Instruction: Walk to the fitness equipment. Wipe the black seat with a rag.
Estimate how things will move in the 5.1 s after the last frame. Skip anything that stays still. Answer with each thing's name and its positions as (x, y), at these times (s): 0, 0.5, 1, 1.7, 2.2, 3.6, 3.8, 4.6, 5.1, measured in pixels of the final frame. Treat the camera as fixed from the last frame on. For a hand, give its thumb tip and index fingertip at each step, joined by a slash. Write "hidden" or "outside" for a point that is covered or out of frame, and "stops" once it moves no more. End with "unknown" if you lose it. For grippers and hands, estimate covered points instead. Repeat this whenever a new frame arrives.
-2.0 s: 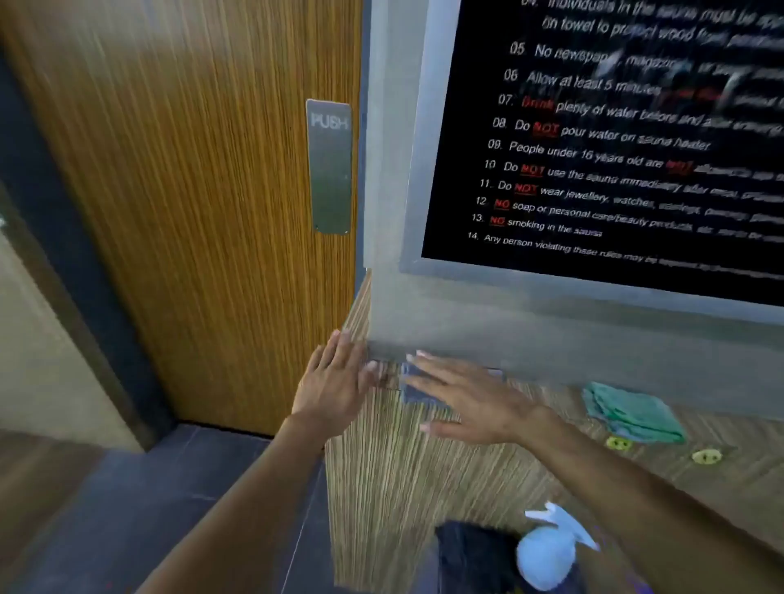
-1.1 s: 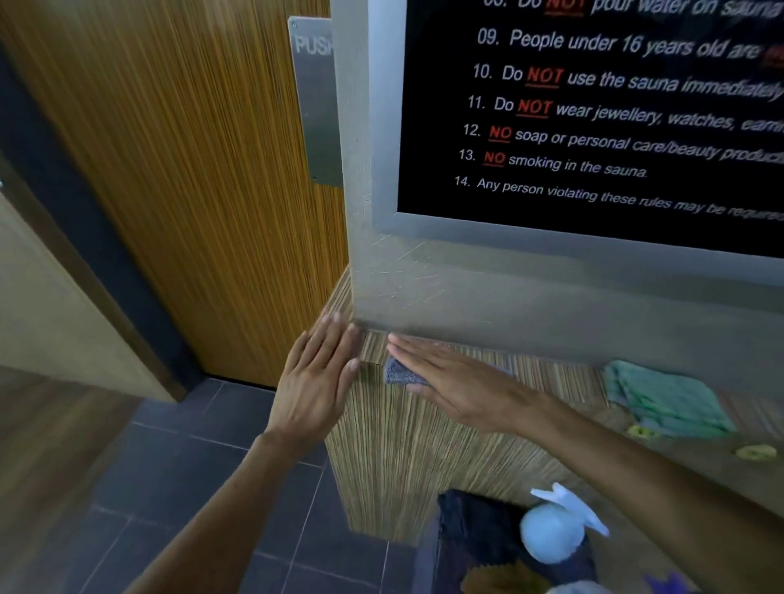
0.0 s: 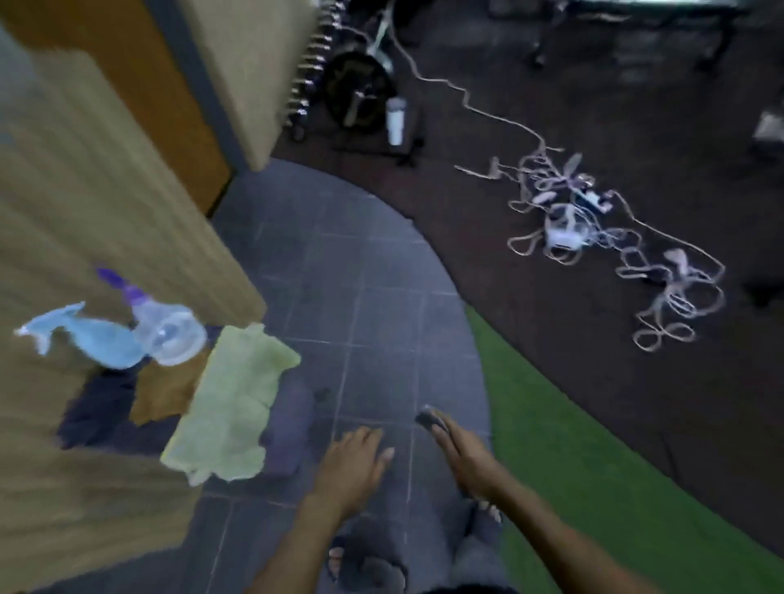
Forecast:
small grey rag: (430, 420) outside outside outside outside outside outside outside outside
left hand: (394, 447)/(382, 426) (763, 506)/(730, 482) outside outside outside outside outside outside outside
right hand: (435, 433)/(427, 416) outside outside outside outside outside outside outside outside

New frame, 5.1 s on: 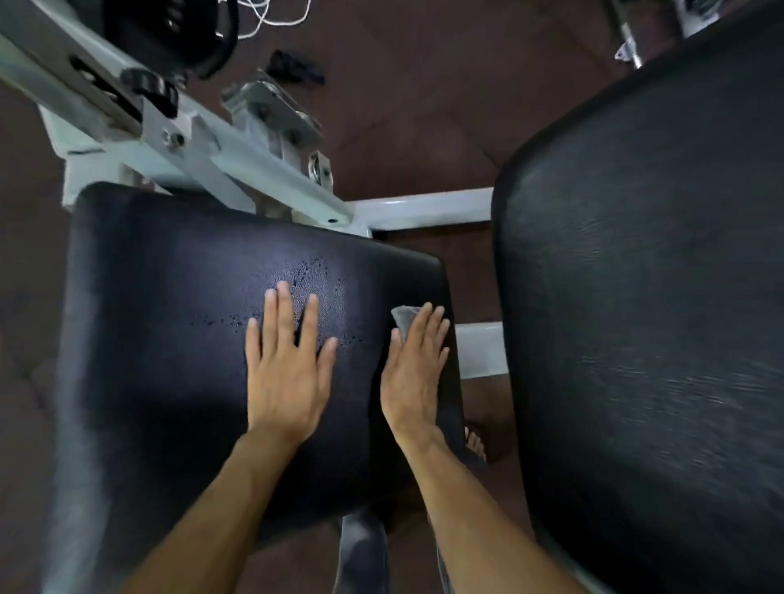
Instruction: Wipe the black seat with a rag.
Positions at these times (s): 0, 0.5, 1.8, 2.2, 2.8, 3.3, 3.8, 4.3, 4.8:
small grey rag: (408, 333) (438, 338) (345, 305) (421, 308) (412, 278) (406, 359) (409, 402) (347, 404) (363, 404)
left hand: (327, 339)/(306, 299) (320, 342)/(297, 300) (281, 331)/(267, 292) (286, 327)/(262, 287) (280, 326)/(261, 287) (278, 325)/(261, 286) (283, 326)/(262, 286) (281, 325)/(263, 286) (363, 392)/(350, 349)
right hand: (397, 332)/(431, 308) (416, 324)/(448, 303) (327, 316)/(340, 277) (405, 305)/(426, 279) (399, 274)/(413, 252) (395, 354)/(408, 319) (395, 398)/(411, 362) (340, 412)/(350, 365) (401, 351)/(414, 318)

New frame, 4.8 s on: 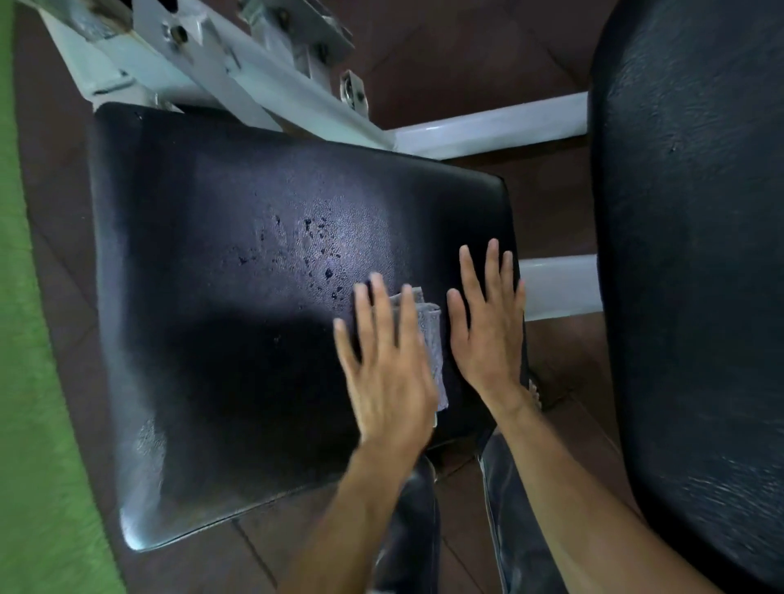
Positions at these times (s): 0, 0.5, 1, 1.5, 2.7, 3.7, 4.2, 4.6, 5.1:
small grey rag: (414, 349) (354, 234) (315, 261) (304, 250) (199, 268) (154, 165) (196, 207) (231, 337) (216, 366)
left hand: (414, 336)/(398, 287) (365, 215)/(342, 164) (329, 221)/(298, 176) (352, 236)/(324, 193) (244, 267)/(204, 228) (191, 162)/(159, 123) (229, 204)/(206, 161) (278, 341)/(240, 304) (260, 379)/(230, 341)
right hand: (456, 290)/(470, 251) (456, 290)/(471, 251) (430, 287)/(450, 244) (431, 288)/(451, 245) (408, 280)/(428, 235) (359, 267)/(377, 217) (368, 286)/(383, 236) (363, 316)/(378, 265) (365, 336)/(376, 282)

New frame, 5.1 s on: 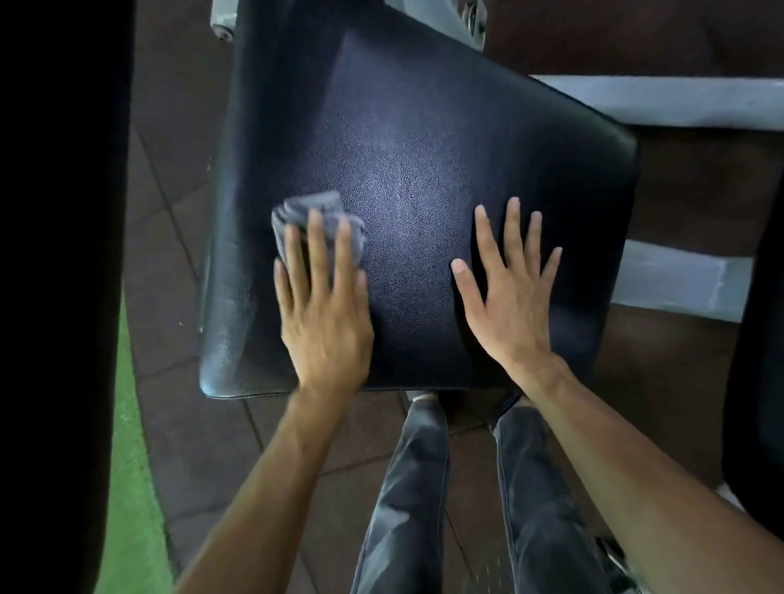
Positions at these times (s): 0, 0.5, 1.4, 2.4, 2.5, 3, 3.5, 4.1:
small grey rag: (318, 249) (272, 225) (451, 265) (610, 195) (607, 166) (621, 190) (588, 170) (568, 144)
left hand: (354, 273)/(336, 228) (297, 252)/(286, 206) (407, 204)/(405, 154) (430, 213)/(410, 158) stops
right hand: (460, 261)/(485, 211) (489, 261)/(519, 218) (428, 265)/(465, 222) (613, 183)/(652, 171) (563, 150)/(594, 126) (572, 175)/(655, 136) (558, 147)/(611, 121) (556, 130)/(593, 106)

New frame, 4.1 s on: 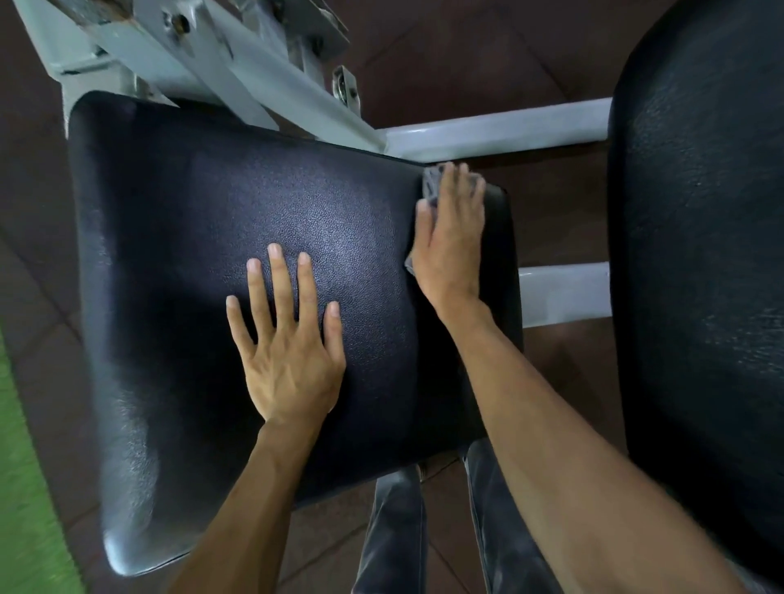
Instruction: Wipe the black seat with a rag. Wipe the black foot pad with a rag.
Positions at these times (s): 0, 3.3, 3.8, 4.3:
small grey rag: (441, 211) outside outside outside
left hand: (326, 306)/(293, 260) outside outside outside
right hand: (426, 203)/(453, 174) outside unknown

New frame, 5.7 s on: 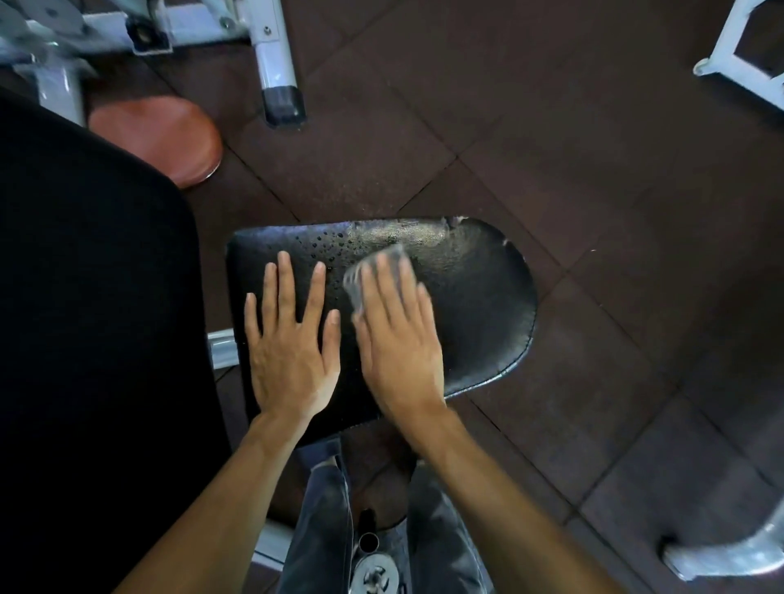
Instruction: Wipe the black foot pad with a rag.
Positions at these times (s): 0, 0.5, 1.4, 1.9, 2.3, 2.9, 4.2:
small grey rag: (380, 288) (376, 281) (370, 273) (378, 318) (284, 339) (335, 286) (425, 305)
left hand: (329, 311)/(311, 267) (325, 311)/(311, 267) (389, 261)/(372, 221) (404, 329)/(386, 287) (303, 355)/(280, 315) (351, 299)/(330, 262) (350, 291)/(324, 250)
right hand: (368, 315)/(381, 267) (362, 310)/(377, 261) (462, 280)/(475, 240) (460, 289)/(474, 246) (461, 288)/(474, 245) (473, 286)/(478, 249) (392, 319)/(429, 268)

